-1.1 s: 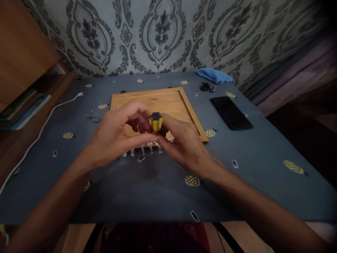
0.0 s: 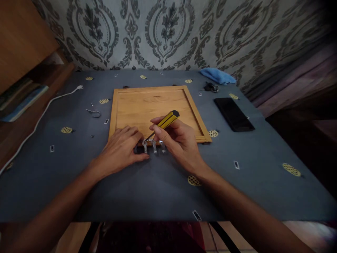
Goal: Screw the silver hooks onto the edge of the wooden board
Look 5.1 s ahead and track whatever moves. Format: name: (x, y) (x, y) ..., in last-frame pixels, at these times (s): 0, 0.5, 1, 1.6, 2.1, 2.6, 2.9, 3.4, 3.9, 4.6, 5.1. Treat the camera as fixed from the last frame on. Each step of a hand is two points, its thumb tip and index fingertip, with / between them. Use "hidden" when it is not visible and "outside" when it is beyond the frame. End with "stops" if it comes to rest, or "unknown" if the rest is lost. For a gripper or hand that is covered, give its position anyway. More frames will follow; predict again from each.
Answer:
yellow and black screwdriver: (163, 124) (156, 126) (146, 125) (145, 127) (146, 126) (149, 122) (150, 123) (147, 124) (150, 126) (150, 126) (160, 118)
right hand: (152, 128)/(150, 123) (145, 130)/(146, 128) (133, 128)/(145, 130) (136, 129)/(151, 135) (139, 131)/(139, 126) (143, 123)/(149, 124) (141, 125)/(147, 126) (140, 129)/(147, 130) (139, 129)/(151, 131) (139, 128)/(152, 130) (147, 121)/(161, 128)

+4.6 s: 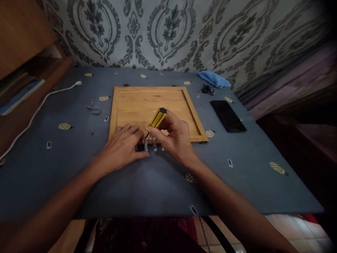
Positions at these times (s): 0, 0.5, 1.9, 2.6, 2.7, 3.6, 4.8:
yellow and black screwdriver: (156, 123) (167, 116) (224, 122) (214, 125) (214, 125) (211, 119) (213, 120)
left hand: (148, 153)/(143, 140) (148, 153)/(142, 141) (180, 157)/(175, 140) (178, 151)/(174, 140) (179, 151)/(174, 140) (182, 151)/(174, 140) (179, 155)/(175, 143)
right hand: (143, 125)/(155, 128) (151, 118)/(164, 126) (213, 121)/(212, 124) (203, 127)/(204, 125) (203, 126)/(204, 126) (213, 119)/(200, 110) (214, 117)/(205, 113)

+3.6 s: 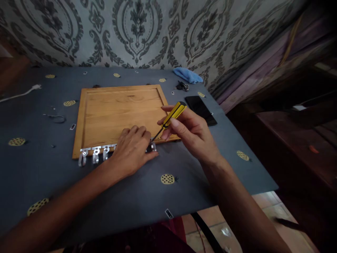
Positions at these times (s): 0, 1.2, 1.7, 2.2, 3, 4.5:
left hand: (156, 152)/(148, 141) (153, 157)/(148, 145) (151, 158)/(153, 147) (151, 155)/(153, 148) stops
right hand: (168, 120)/(161, 111) (171, 117)/(167, 113) (172, 118)/(167, 114) (167, 119)/(169, 120) (164, 124)/(160, 118) (161, 128)/(155, 120)

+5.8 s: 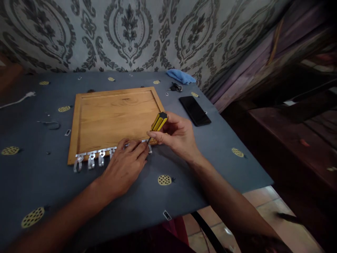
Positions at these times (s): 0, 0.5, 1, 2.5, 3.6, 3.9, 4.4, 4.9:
yellow and black screwdriver: (157, 126) (165, 129) (163, 128) (151, 124) (154, 121) stops
left hand: (146, 155)/(149, 148) (149, 138)/(151, 128) (165, 127)/(170, 124) (151, 120)/(152, 112) (160, 122)/(166, 112) (158, 119)/(168, 107) stops
right hand: (144, 135)/(157, 131) (155, 131)/(163, 135) (159, 143)/(160, 131) (152, 167)/(146, 148) stops

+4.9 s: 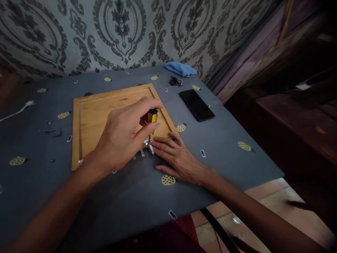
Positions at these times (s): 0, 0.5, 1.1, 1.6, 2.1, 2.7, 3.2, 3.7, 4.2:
yellow and black screwdriver: (152, 123) (150, 123) (157, 117) (153, 118) (151, 124) (150, 134) (150, 129) (149, 142) (149, 138)
left hand: (153, 122)/(164, 109) (156, 123)/(164, 112) (172, 111)/(169, 118) (184, 106)/(168, 115) (191, 88)/(172, 114) (184, 87)/(175, 109) (173, 90)/(166, 102) (171, 86)/(162, 102) (175, 80)/(164, 104)

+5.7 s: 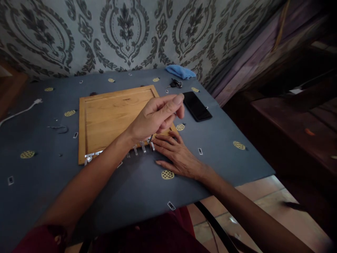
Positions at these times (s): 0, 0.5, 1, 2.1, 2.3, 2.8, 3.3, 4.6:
left hand: (184, 93)/(178, 118) (182, 83)/(171, 113) (176, 80)/(167, 109) (181, 86)/(169, 118) (178, 86)/(168, 111) (179, 84)/(168, 116) (169, 73)/(163, 106) (182, 81)/(172, 117)

